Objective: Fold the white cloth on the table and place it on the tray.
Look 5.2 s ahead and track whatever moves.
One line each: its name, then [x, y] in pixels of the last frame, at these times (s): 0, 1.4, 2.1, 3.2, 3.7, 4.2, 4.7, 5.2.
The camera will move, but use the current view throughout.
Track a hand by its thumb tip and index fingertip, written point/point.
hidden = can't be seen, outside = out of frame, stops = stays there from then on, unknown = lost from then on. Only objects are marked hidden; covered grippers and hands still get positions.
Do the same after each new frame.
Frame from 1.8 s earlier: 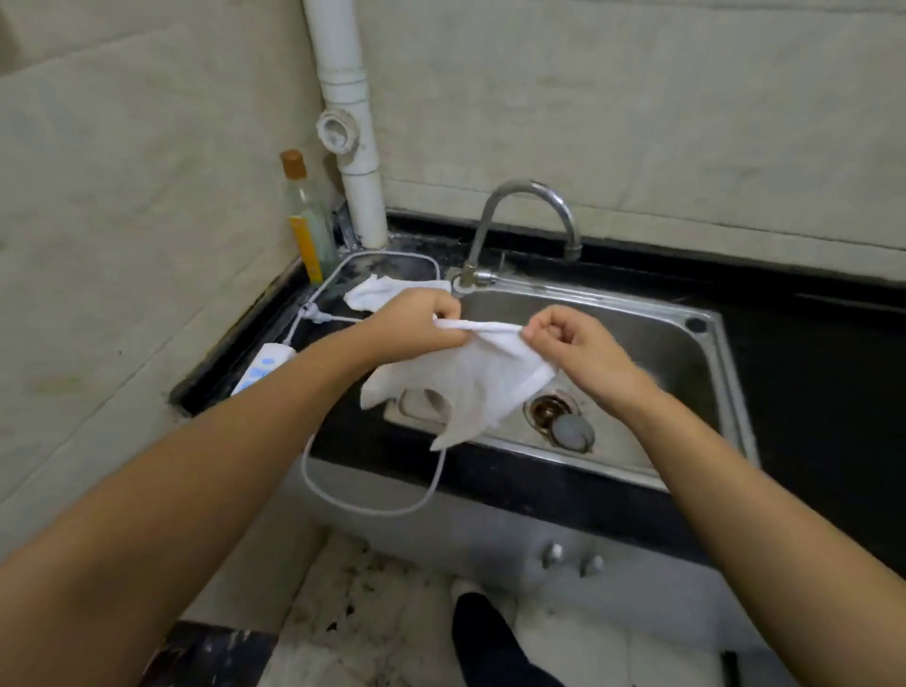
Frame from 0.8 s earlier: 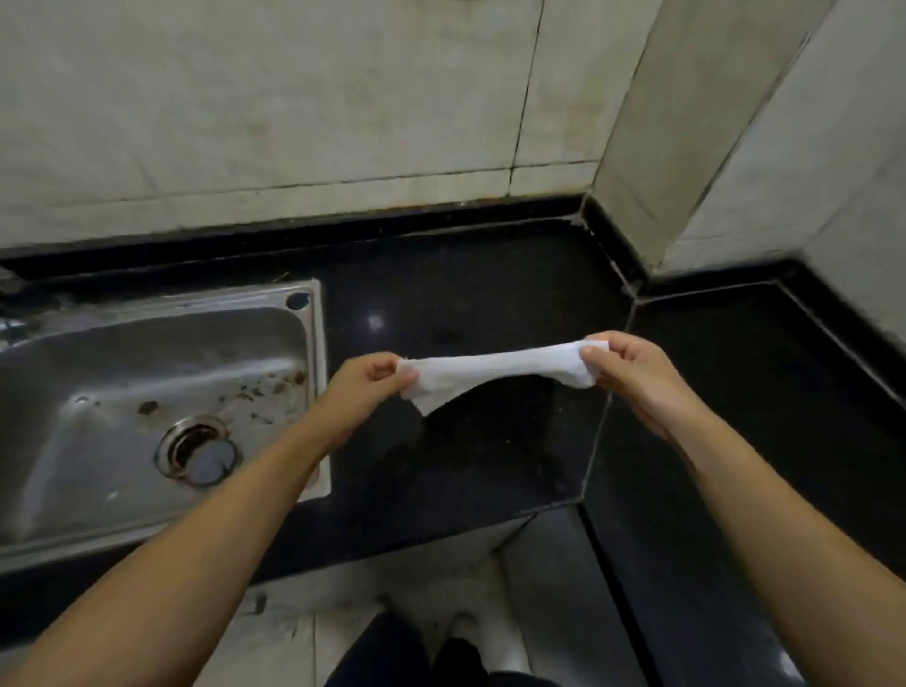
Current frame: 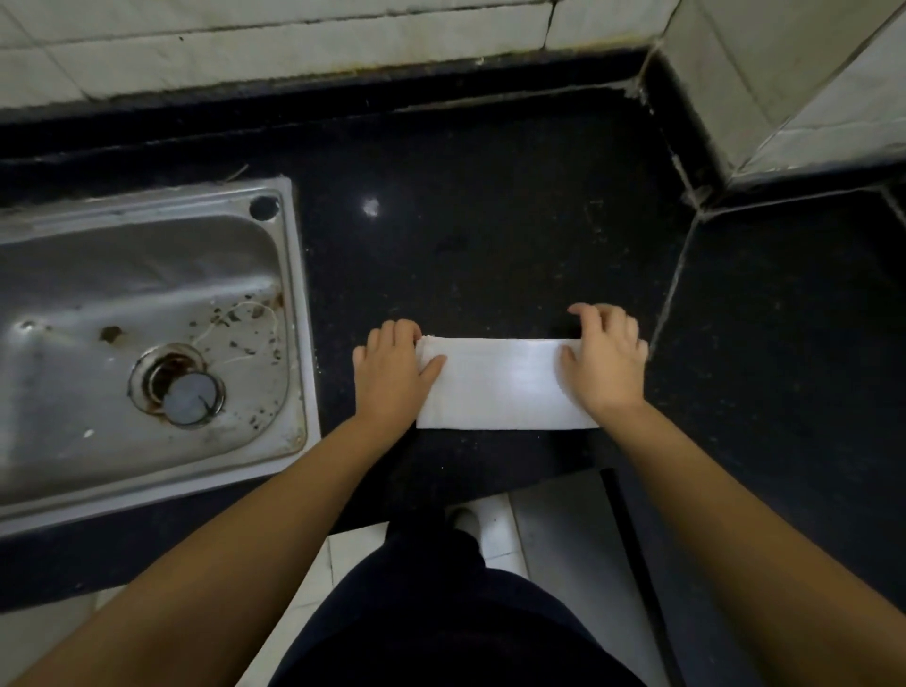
white cloth: [503, 382] [482, 405] [471, 364] [679, 644] outside hidden hidden hidden
left hand: [437, 348]/[417, 336] [448, 442]/[450, 459] [430, 328]/[410, 332] [643, 526]/[654, 524] outside unknown
right hand: [568, 344]/[575, 306] [527, 442]/[520, 442] [502, 327]/[523, 315] [713, 614]/[710, 607] outside unknown

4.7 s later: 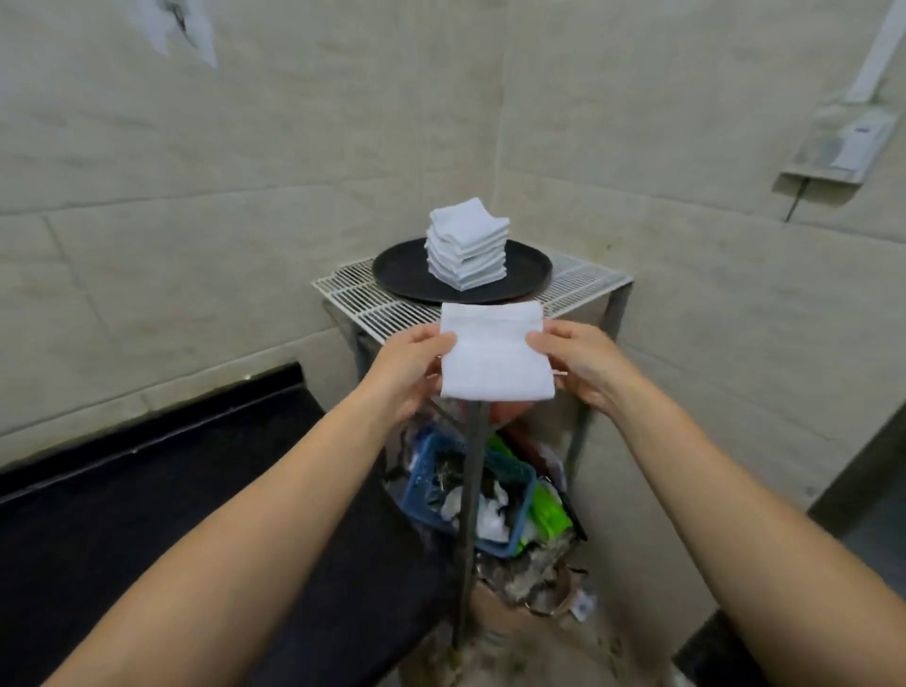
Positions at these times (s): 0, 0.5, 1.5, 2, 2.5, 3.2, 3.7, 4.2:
white cloth: [495, 351] [485, 192] [506, 206] hidden hidden hidden hidden hidden
left hand: [455, 339]/[457, 339] [450, 193]/[446, 194] [311, 331]/[307, 346] unknown
right hand: [524, 339]/[521, 340] [492, 187]/[492, 187] [360, 288]/[348, 280] unknown

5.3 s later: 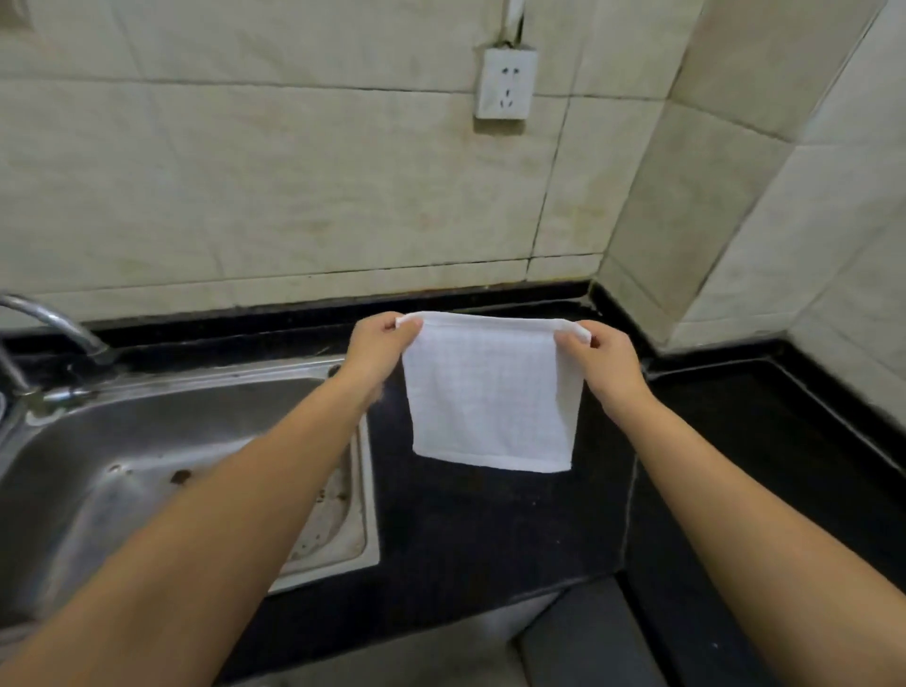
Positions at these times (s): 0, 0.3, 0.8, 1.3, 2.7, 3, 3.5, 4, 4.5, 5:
white cloth: [493, 391] [561, 369] [554, 480] [542, 477] [514, 452] [507, 447] [501, 448] [591, 460] outside hidden
left hand: [417, 322]/[422, 339] [485, 358]/[495, 363] [490, 453]/[480, 467] [492, 461]/[465, 444] [487, 466]/[489, 470] [475, 423]/[472, 426] [478, 438]/[458, 433] [557, 436]/[562, 439] outside unknown
right hand: [561, 332]/[555, 351] [628, 364]/[626, 369] [609, 462]/[612, 472] [539, 434]/[531, 414] [542, 460]/[541, 462] [524, 418]/[524, 418] [524, 435]/[530, 431] [620, 455]/[611, 443] outside unknown

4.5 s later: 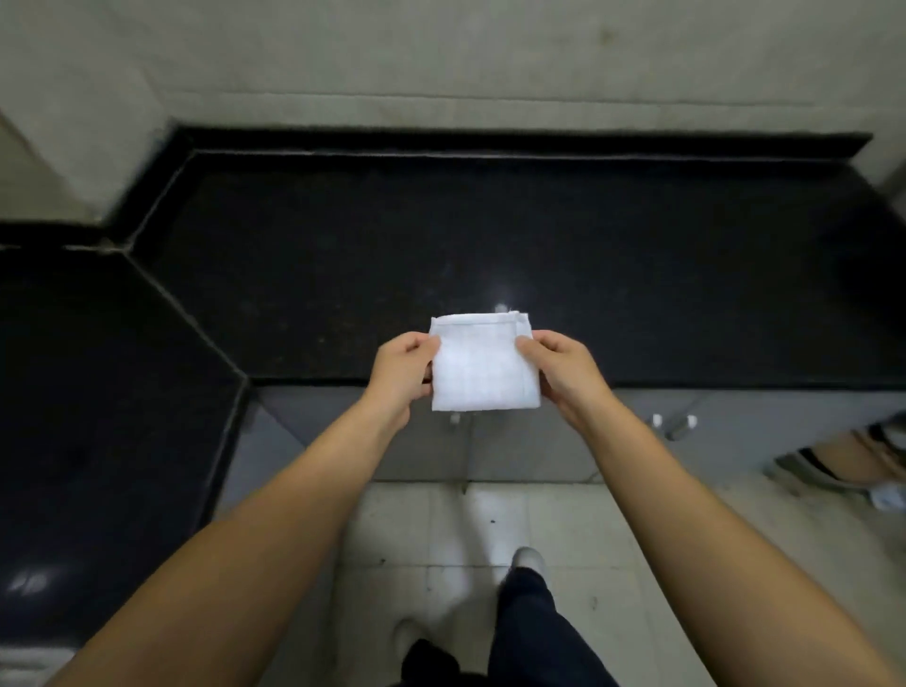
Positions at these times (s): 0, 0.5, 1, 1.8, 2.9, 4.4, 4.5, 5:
white cloth: [484, 363] outside outside outside outside stops
left hand: [437, 342]/[445, 351] outside outside outside outside outside outside outside
right hand: [519, 344]/[511, 348] outside outside outside outside outside outside outside

